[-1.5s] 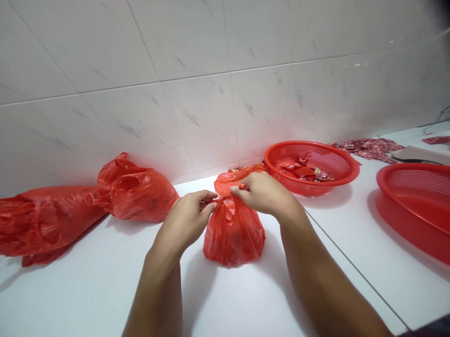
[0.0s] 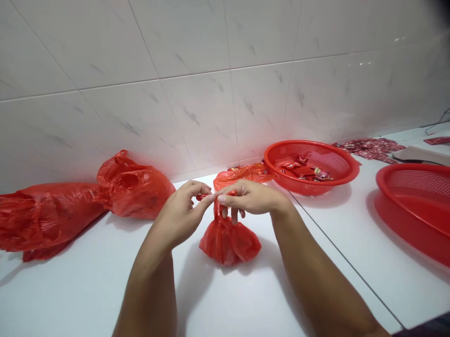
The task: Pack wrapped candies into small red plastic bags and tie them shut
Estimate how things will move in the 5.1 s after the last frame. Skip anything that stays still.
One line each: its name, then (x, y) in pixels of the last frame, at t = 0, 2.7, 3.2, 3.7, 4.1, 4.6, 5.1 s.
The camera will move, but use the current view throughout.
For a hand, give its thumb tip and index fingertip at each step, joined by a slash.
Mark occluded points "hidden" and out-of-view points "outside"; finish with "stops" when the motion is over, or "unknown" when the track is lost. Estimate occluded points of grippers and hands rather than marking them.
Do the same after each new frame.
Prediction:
small red plastic bag: (235, 176) (235, 176) (235, 176) (227, 199) (197, 249) (162, 241) (158, 240)
right hand: (214, 205)/(226, 219) (273, 161)/(271, 168) (251, 192)/(255, 177) (237, 214)/(243, 197) (234, 246)/(230, 221) outside/(237, 285) (231, 235)/(235, 212)

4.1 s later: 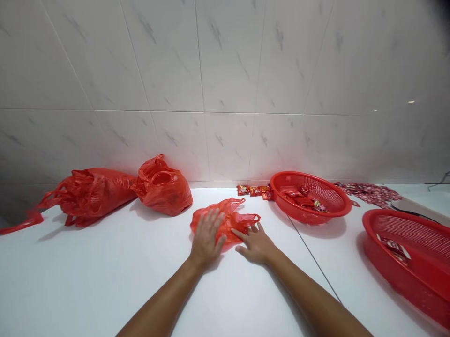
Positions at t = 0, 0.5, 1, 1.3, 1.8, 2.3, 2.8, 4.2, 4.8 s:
small red plastic bag: (222, 223) (193, 221) (191, 222) (194, 220) (206, 223) (209, 219) (206, 215) (230, 212) (230, 217)
left hand: (226, 235)/(224, 216) (218, 230)/(209, 219) (216, 230)/(207, 220) (218, 232)/(210, 220) (228, 240)/(220, 224) (224, 231)/(222, 217) (204, 233)/(206, 212) (203, 229)/(208, 230) (228, 235)/(231, 238)
right hand: (235, 248)/(234, 227) (243, 327)/(233, 278) (233, 240)/(240, 222) (227, 218)/(238, 207) (239, 207)/(237, 212) (243, 204)/(242, 203) (238, 209)/(238, 202) (271, 215)/(265, 207) (258, 228)/(255, 207)

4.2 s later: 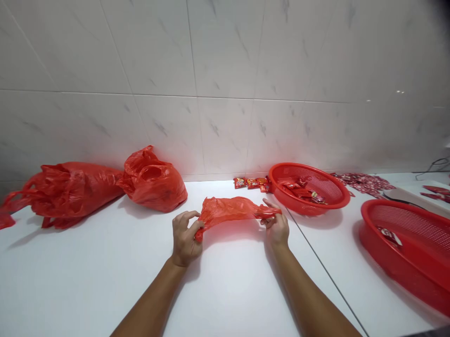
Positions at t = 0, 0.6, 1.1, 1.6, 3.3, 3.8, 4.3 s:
small red plastic bag: (231, 210) (228, 218) (238, 241) (248, 269) (254, 266) (250, 262) (248, 260)
large red plastic colander: (411, 250) (411, 250) (411, 250) (411, 250) hidden hidden (364, 190)
left hand: (201, 228)/(206, 229) (228, 232)/(231, 235) unknown
right hand: (273, 210)/(265, 201) (261, 225)/(257, 202) (271, 240)/(257, 225) unknown

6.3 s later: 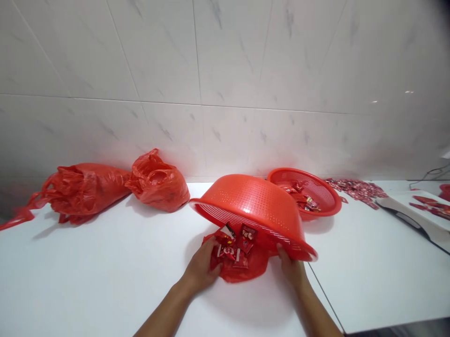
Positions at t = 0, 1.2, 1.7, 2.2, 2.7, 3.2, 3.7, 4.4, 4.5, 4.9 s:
small red plastic bag: (239, 258) (238, 252) (237, 252) (235, 228) (241, 269) (242, 281) (247, 279) (234, 294) (232, 286) (233, 290)
left hand: (217, 265)/(222, 242) (210, 248)/(209, 236) (209, 240)/(206, 248) (184, 197)/(185, 207) (218, 223)/(223, 216) (236, 239)/(238, 230) (243, 263)/(245, 234) (229, 261)/(229, 267) (210, 261)/(209, 270) (203, 273)/(201, 282)

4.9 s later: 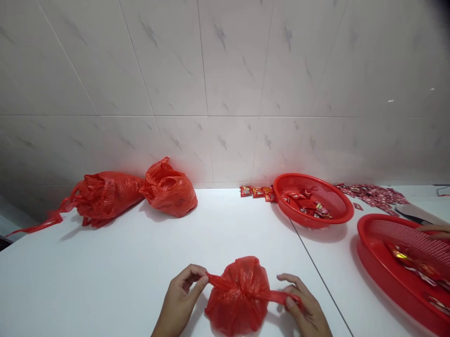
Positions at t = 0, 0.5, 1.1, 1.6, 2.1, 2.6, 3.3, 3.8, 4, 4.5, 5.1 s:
small red plastic bag: (238, 296) (236, 292) (242, 293) (245, 289) (250, 286) (239, 286) (214, 288) hidden hidden hidden hidden
right hand: (286, 298)/(277, 303) (244, 308)/(239, 281) (247, 316)/(237, 288) (250, 307)/(247, 277) (272, 295)/(266, 299) (252, 316)/(249, 315) (270, 291)/(268, 285) (265, 295)/(263, 289) (262, 297)/(261, 290) (233, 315)/(232, 282) (222, 242)/(227, 226)

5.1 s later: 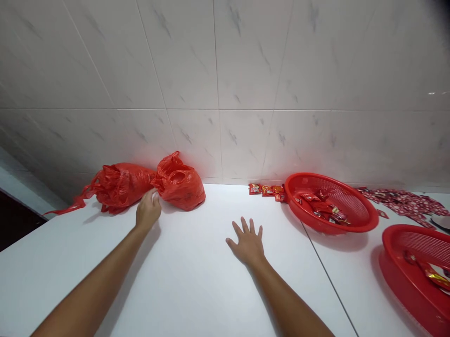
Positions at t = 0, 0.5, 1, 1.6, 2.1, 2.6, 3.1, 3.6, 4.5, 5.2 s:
red bag stuffed with bags: (180, 183) (187, 178) (183, 197) (184, 205) (185, 229) (188, 230) (186, 185) stops
small red plastic bag: hidden hidden hidden hidden hidden hidden (181, 205) (243, 252) (254, 232) (255, 240)
left hand: (158, 196)/(157, 190) (209, 196)/(205, 193) (191, 203)/(189, 199) (204, 208)/(203, 212) (191, 235)/(181, 235) (176, 240)/(177, 239) (160, 186)/(163, 202) (223, 235)/(230, 236) (236, 252)/(228, 223) (231, 234)/(224, 221)

